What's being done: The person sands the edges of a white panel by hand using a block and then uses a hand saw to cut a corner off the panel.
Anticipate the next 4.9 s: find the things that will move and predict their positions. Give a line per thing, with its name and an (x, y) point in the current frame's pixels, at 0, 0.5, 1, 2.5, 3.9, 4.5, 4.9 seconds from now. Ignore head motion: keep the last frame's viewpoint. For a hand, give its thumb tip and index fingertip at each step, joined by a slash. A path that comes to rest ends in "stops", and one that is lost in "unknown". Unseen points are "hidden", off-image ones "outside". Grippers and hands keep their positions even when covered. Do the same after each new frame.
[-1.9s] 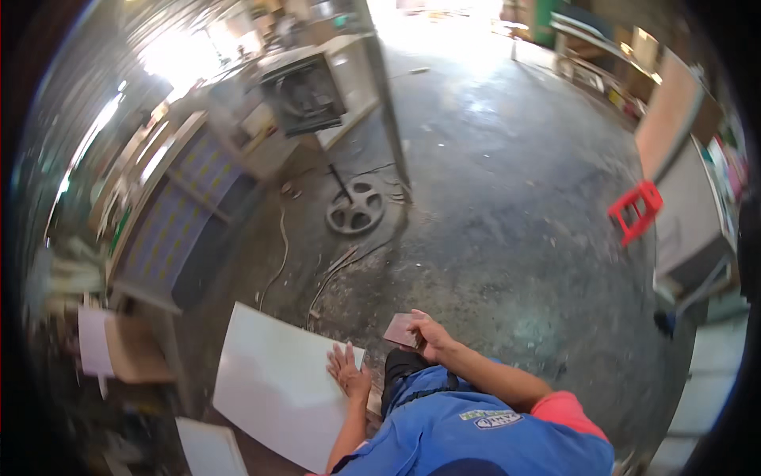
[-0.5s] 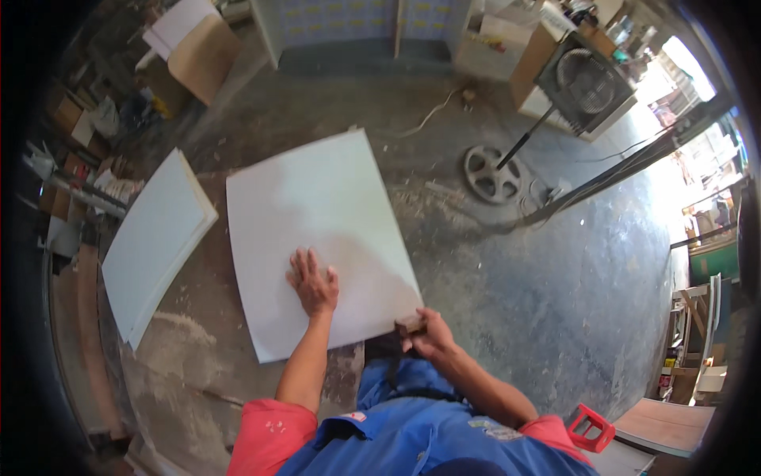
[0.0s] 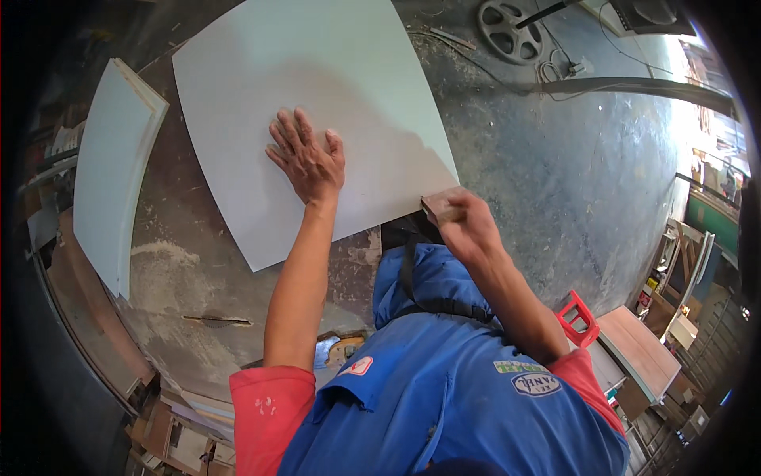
white panel with notched corner: (312, 117) (309, 126) (310, 125) (323, 141) stops
reddish-brown sanding block: (444, 206) (448, 203) (450, 197) (433, 221) stops
left hand: (328, 127)/(298, 105) (329, 129)/(300, 105) (329, 129)/(300, 105) (343, 143)/(314, 120) (391, 148)/(359, 115) stops
right hand: (450, 191)/(440, 180) (456, 179)/(443, 175) (459, 180)/(447, 170) (431, 236)/(425, 201) (434, 232)/(420, 210) (436, 244)/(424, 211) (433, 239)/(429, 200)

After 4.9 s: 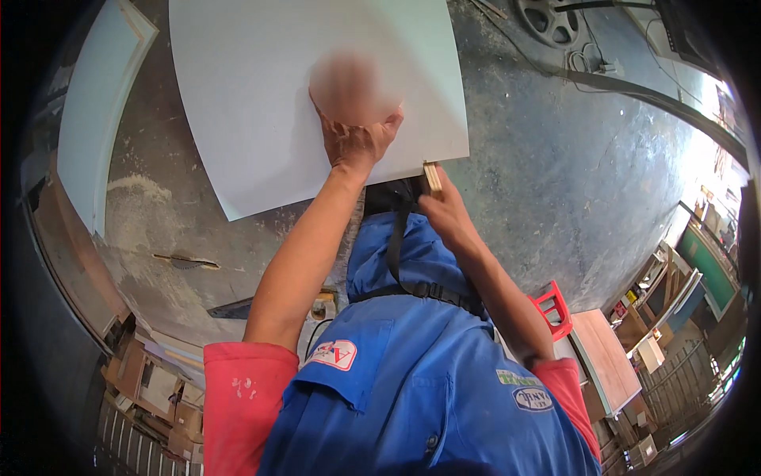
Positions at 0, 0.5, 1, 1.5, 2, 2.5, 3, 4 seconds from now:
white panel with notched corner: (316, 79) (317, 80) (315, 81) (314, 78) (315, 62) (320, 49) (315, 60) (311, 74)
reddish-brown sanding block: (432, 178) (429, 181) (453, 175) (445, 170) (456, 178) (476, 201) (464, 177) (543, 202)
left hand: (395, 97)/(366, 56) (392, 97)/(365, 54) (389, 97)/(363, 55) (389, 99)/(364, 56) (381, 99)/(359, 58) (380, 95)/(357, 54) (382, 94)/(360, 53) (451, 202)/(472, 183)
right hand: (426, 202)/(429, 159) (423, 195)/(427, 157) (464, 166)/(454, 144) (446, 150)/(437, 133) (454, 179)/(445, 147) (452, 208)/(450, 182) (451, 157)/(449, 135) (546, 215)/(546, 193)

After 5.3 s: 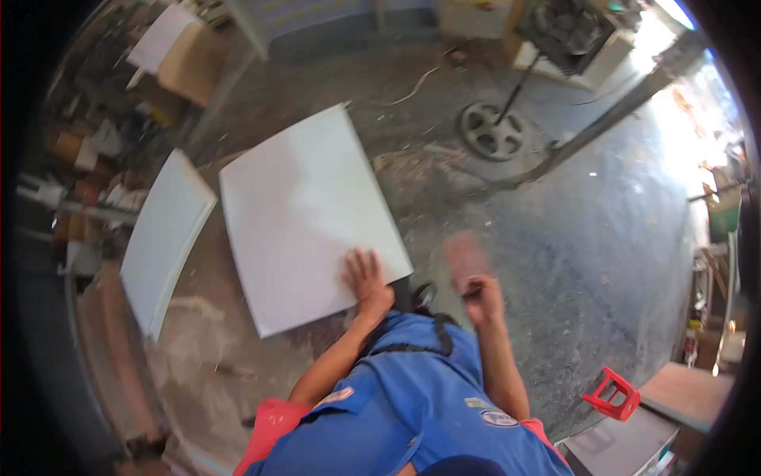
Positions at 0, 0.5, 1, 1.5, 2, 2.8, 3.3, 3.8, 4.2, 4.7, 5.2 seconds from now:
white panel with notched corner: (309, 220) (304, 217) (302, 225) (303, 227) (303, 227) (303, 227) (303, 227) (303, 227) (298, 227) (315, 203) (319, 189)
reddish-brown sanding block: (466, 262) (319, 280) (251, 346) (275, 345) (268, 350) stops
hand saw with wooden handle: (306, 415) (306, 415) (306, 415) (306, 415) (306, 415) (306, 417) (239, 339) (435, 144) (487, 200) (499, 226) (470, 199)
left hand: (384, 283)/(370, 247) (309, 281)/(309, 269) (243, 345)/(249, 341) (269, 342)/(267, 349) (311, 410)/(294, 424) (335, 418)/(328, 424) (290, 372)/(271, 368) (438, 189)/(438, 185) (381, 303)/(360, 254) (409, 241)/(406, 206) (406, 198)/(385, 163)
right hand: (473, 275)/(471, 268) (366, 294)/(366, 282) (388, 270)/(382, 270) (400, 254)/(395, 260) (421, 278)/(420, 286) (397, 311)/(401, 305) (406, 281)/(392, 265) (458, 225)/(448, 195) (502, 199)/(506, 195) (500, 213)/(499, 217) (471, 198)/(468, 200)

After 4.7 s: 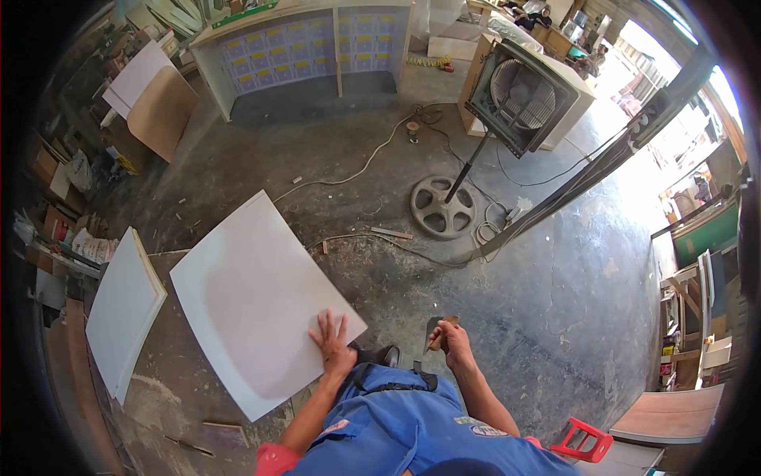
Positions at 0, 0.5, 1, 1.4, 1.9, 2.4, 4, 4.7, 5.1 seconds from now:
white panel with notched corner: (259, 302) (264, 285) (271, 291) (273, 292) (277, 304) (281, 301) (271, 292) stops
hand saw with wooden handle: (438, 332) (410, 303) (416, 276) (384, 235) (343, 221) (319, 196) (245, 205) stops
left hand: (348, 345)/(345, 312) (347, 301)/(326, 267) (233, 278)/(215, 271) (235, 282)/(216, 274) (236, 295)/(215, 289) (230, 229)/(216, 222) (235, 206)/(237, 215) stops
right hand: (440, 320)/(438, 322) (410, 304)/(409, 302) (405, 285)/(409, 287) (395, 243)/(394, 246) (362, 240)/(364, 246) (348, 224)/(354, 226) (262, 226)/(277, 226) stops

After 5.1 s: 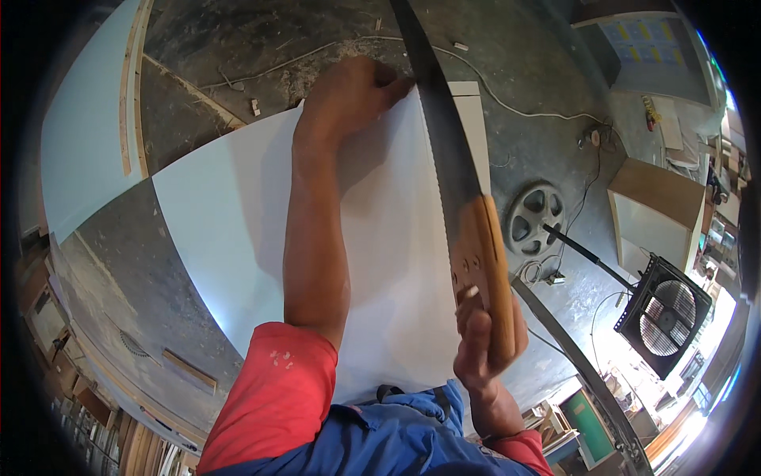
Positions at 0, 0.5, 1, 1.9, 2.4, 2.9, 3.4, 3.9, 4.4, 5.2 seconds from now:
hand saw with wooden handle: (458, 173) (463, 181) (454, 130) (460, 149) (432, 83) (442, 128) (435, 80) (421, 71) (404, 63) (406, 64)
right hand: (469, 311)/(471, 310) (468, 303)/(477, 316) (477, 250)/(481, 266) (550, 312)/(576, 268) (513, 156)/(524, 140) (510, 252)/(540, 219) (495, 194)/(521, 171) (505, 140)/(521, 113) (504, 85)/(526, 61) (491, 80)/(514, 33)

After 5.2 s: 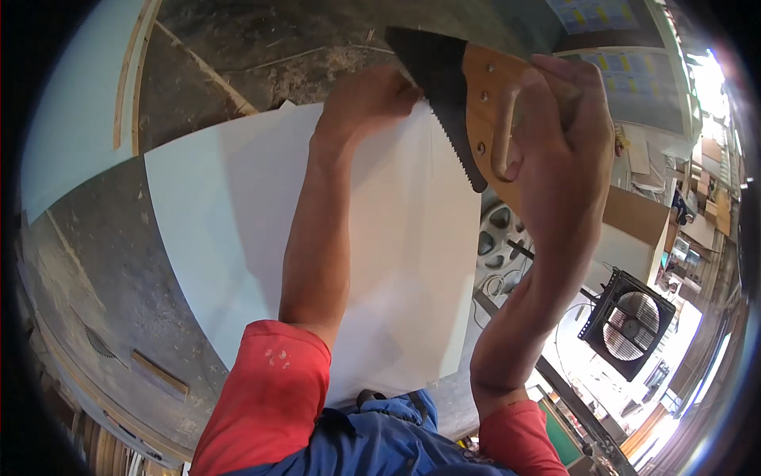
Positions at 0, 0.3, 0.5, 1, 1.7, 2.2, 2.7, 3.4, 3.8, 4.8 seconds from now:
white panel with notched corner: (326, 245) (331, 238) (326, 246) (330, 260) (330, 268) (376, 234) (366, 221) (332, 266) (322, 269) (328, 259)
hand saw with wooden handle: (449, 77) (605, 127) (601, 179) (588, 261) (571, 234) (530, 176) (523, 159) (570, 234) (532, 269) (485, 222)
left hand: (418, 89)/(398, 99) (418, 90)/(390, 100) (422, 83)/(398, 92) (392, 64)/(365, 75) (359, 85)/(337, 109) (364, 125)/(356, 146) (366, 135)/(361, 154) (361, 78)/(335, 103) (371, 75)/(346, 89) (419, 105)/(394, 110)
right hand: (523, 107)/(544, 71) (694, 245)/(702, 212) (656, 319)/(671, 289) (599, 334)/(609, 318) (598, 264)/(603, 249) (551, 179)/(548, 165) (543, 168)/(539, 157) (601, 299)/(604, 276) (563, 356)/(572, 326) (518, 357)/(538, 325)

